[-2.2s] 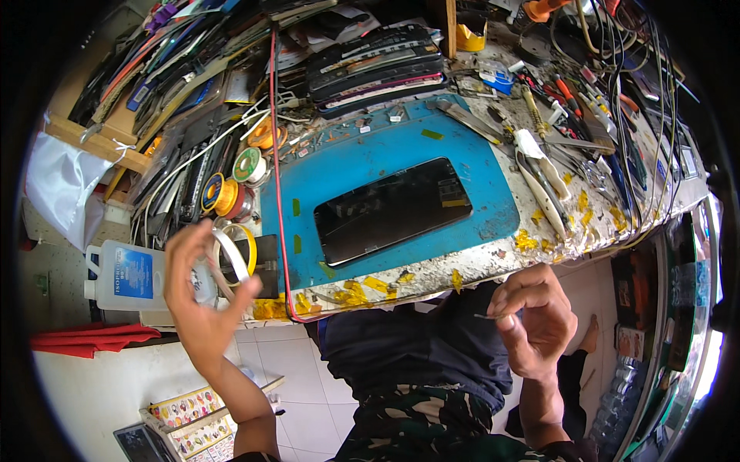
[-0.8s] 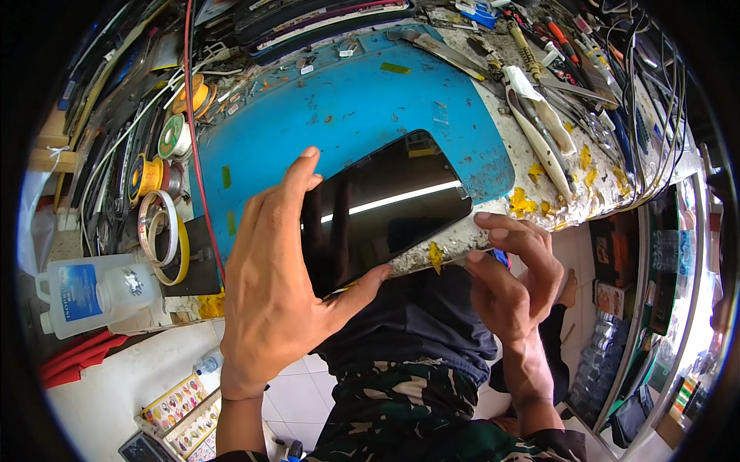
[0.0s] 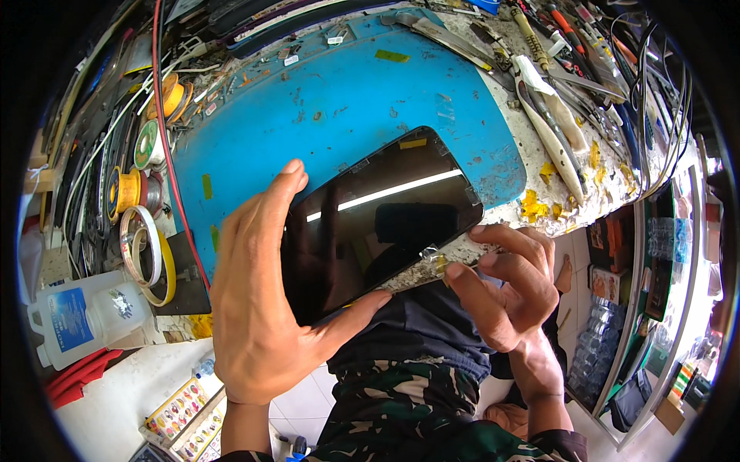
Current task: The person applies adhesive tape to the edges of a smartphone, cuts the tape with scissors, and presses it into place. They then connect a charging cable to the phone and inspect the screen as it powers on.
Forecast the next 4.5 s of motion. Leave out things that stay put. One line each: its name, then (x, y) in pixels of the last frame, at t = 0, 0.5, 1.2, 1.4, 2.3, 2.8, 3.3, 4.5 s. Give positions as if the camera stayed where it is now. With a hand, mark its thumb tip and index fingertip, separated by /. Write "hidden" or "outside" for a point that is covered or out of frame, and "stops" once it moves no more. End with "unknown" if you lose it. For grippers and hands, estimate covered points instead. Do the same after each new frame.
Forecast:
black Samsung smartphone: (372, 222) (383, 220) (382, 220) (380, 219) (309, 296) (275, 349) (269, 331) (260, 294)
left hand: (356, 292)/(298, 167) (405, 321)/(405, 250) (391, 318)/(422, 248) (388, 319)/(408, 243) (357, 366)/(139, 241) (379, 438)/(205, 215) (392, 441)/(213, 206) (377, 333)/(211, 198)
right hand: (444, 273)/(444, 266) (444, 273)/(441, 270) (444, 276)/(440, 271) (444, 275)/(440, 270) (417, 285)/(420, 274) (398, 318)/(406, 298) (423, 320)/(423, 293) (404, 284)/(412, 265)

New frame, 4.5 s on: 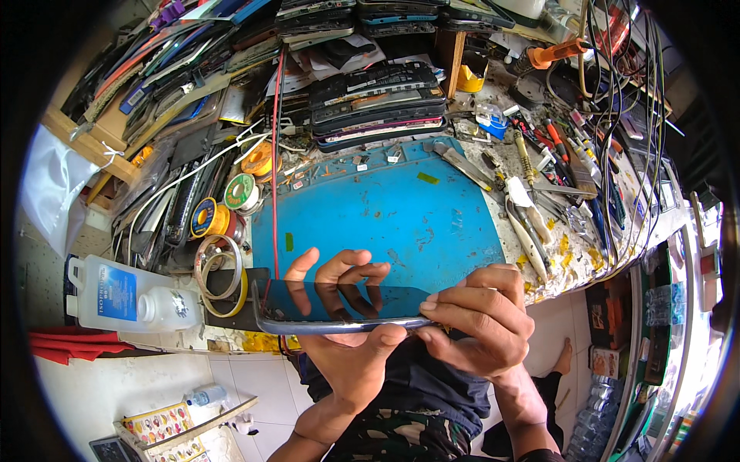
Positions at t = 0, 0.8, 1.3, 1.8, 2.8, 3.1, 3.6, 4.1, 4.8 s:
black Samsung smartphone: (347, 307) (343, 323) (413, 323) (429, 288) (424, 311) (438, 308) (472, 215) stops
left hand: (410, 330)/(311, 251) (409, 340)/(293, 259) (422, 374)/(407, 345) (331, 449)/(290, 298) (365, 427)/(368, 406) (338, 371)/(332, 346) (418, 348)/(408, 334) (431, 341)/(428, 323) (474, 424)/(493, 417)
right hand: (420, 325)/(428, 308) (453, 340)/(473, 302) (505, 296)/(420, 277) (494, 282)/(395, 278) (491, 327)/(384, 314) (499, 306)/(410, 295) (515, 206)/(456, 185) (508, 202)/(457, 181) (509, 203)/(457, 183)

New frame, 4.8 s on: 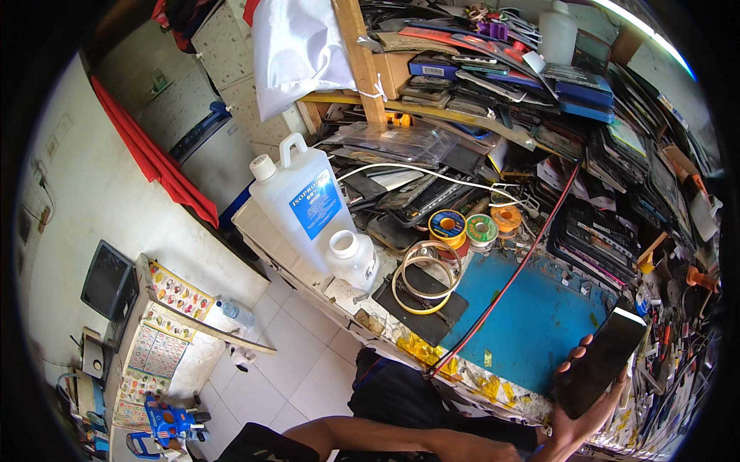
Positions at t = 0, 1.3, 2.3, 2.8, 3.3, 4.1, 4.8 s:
black Samsung smartphone: (600, 362) (597, 358) (525, 410) (511, 323) (530, 349) (531, 351) (536, 354)
left hand: outside outside (482, 425)/(553, 399) (492, 279)/(537, 295) (522, 331)/(544, 326) (530, 346)/(544, 335) (535, 323)/(556, 327)
right hand: (624, 366)/(608, 334) (624, 367)/(598, 334) (589, 369)/(517, 361) (546, 416)/(533, 413) (515, 446)/(512, 442) (457, 399)/(466, 387) (530, 454)/(531, 452)

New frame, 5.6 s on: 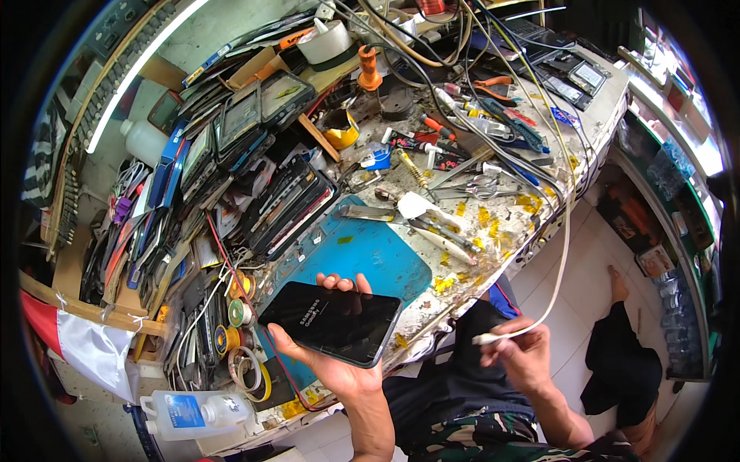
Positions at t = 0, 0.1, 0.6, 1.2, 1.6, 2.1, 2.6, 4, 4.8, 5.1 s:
black Samsung smartphone: (331, 323) (334, 328) (330, 346) (323, 355) (326, 356) (325, 349) (321, 345) (325, 349) (326, 352) (332, 348)
white charging cable: (490, 338) (462, 344) (423, 348) (424, 344) (425, 344) (435, 328) hidden hidden hidden hidden
left hand: (264, 327)/(318, 285) (267, 332)/(322, 287) (263, 363)/(311, 305) (261, 391)/(296, 314) (268, 403)/(290, 314) (306, 394)/(310, 305) (297, 389)/(305, 304) (331, 407)/(320, 306) (338, 400)/(322, 309) (342, 401)/(329, 301)
right hand: (495, 342)/(491, 328) (469, 352)/(468, 333) (428, 354)/(433, 344) (433, 351)/(433, 341) (430, 348)/(431, 341) (428, 335)/(423, 327) (418, 411)/(423, 409) (442, 344)/(441, 335) stops

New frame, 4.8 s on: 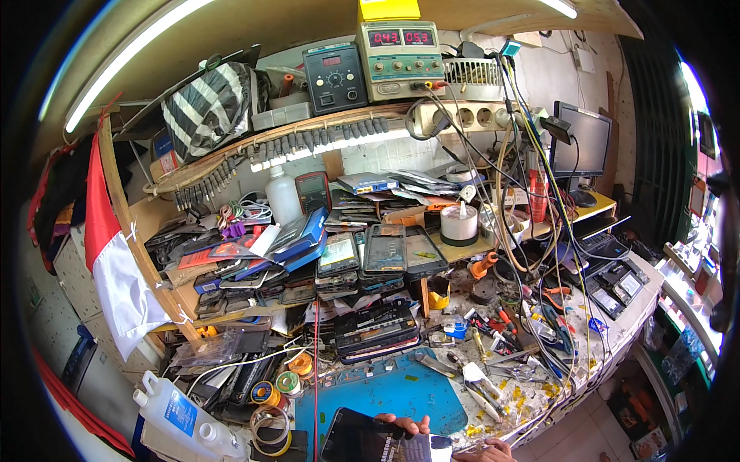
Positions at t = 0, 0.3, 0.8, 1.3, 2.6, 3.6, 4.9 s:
black Samsung smartphone: (382, 442) (385, 442) (384, 442) (384, 441) (391, 423) (401, 434) (412, 461)
left hand: outside/(390, 414) outside/(393, 411) outside/(388, 412) outside/(388, 412) (352, 439)/(400, 386) (349, 424)/(423, 398) (359, 439)/(431, 426)
right hand: outside/(461, 459) outside/(462, 460) outside/(463, 457) outside/(462, 457) outside/(463, 457) outside/(414, 435) (413, 455)/(400, 434)

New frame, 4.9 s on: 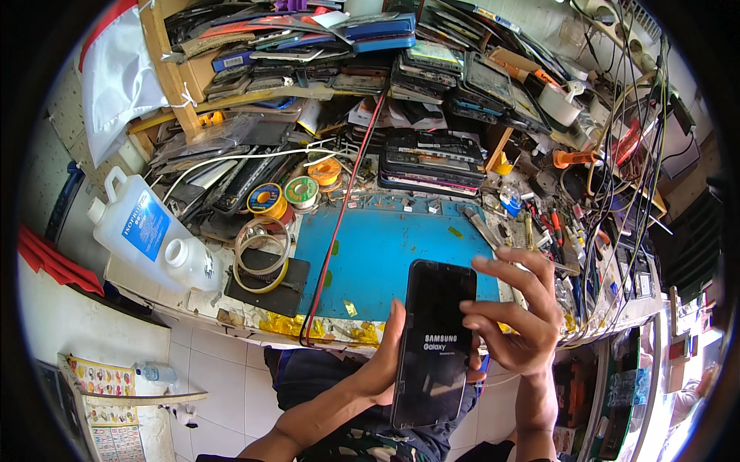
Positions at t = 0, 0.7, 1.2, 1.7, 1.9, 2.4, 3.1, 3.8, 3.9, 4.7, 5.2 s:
black Samsung smartphone: (436, 343) (426, 330) (420, 324) (420, 325) (425, 336) (425, 352) (399, 308) (395, 308) (404, 318) (431, 254) (409, 264)
left hand: (384, 295)/(465, 304) (376, 279)/(447, 279) (361, 274)/(456, 280) (357, 278)/(444, 278) (367, 287)/(442, 286) (387, 299)/(439, 304) (339, 260)/(426, 260) (336, 265)/(415, 252) (350, 274)/(425, 266) (420, 290)/(435, 238) (416, 428)/(427, 407)
right hand: (457, 340)/(456, 306) (461, 457)/(399, 365) (432, 458)/(400, 408) (433, 450)/(396, 380) (446, 426)/(424, 312) (441, 427)/(414, 310) (425, 438)/(391, 355) (442, 398)/(423, 301) (449, 393)/(425, 290) (420, 338)/(479, 233) (448, 304)/(436, 214)

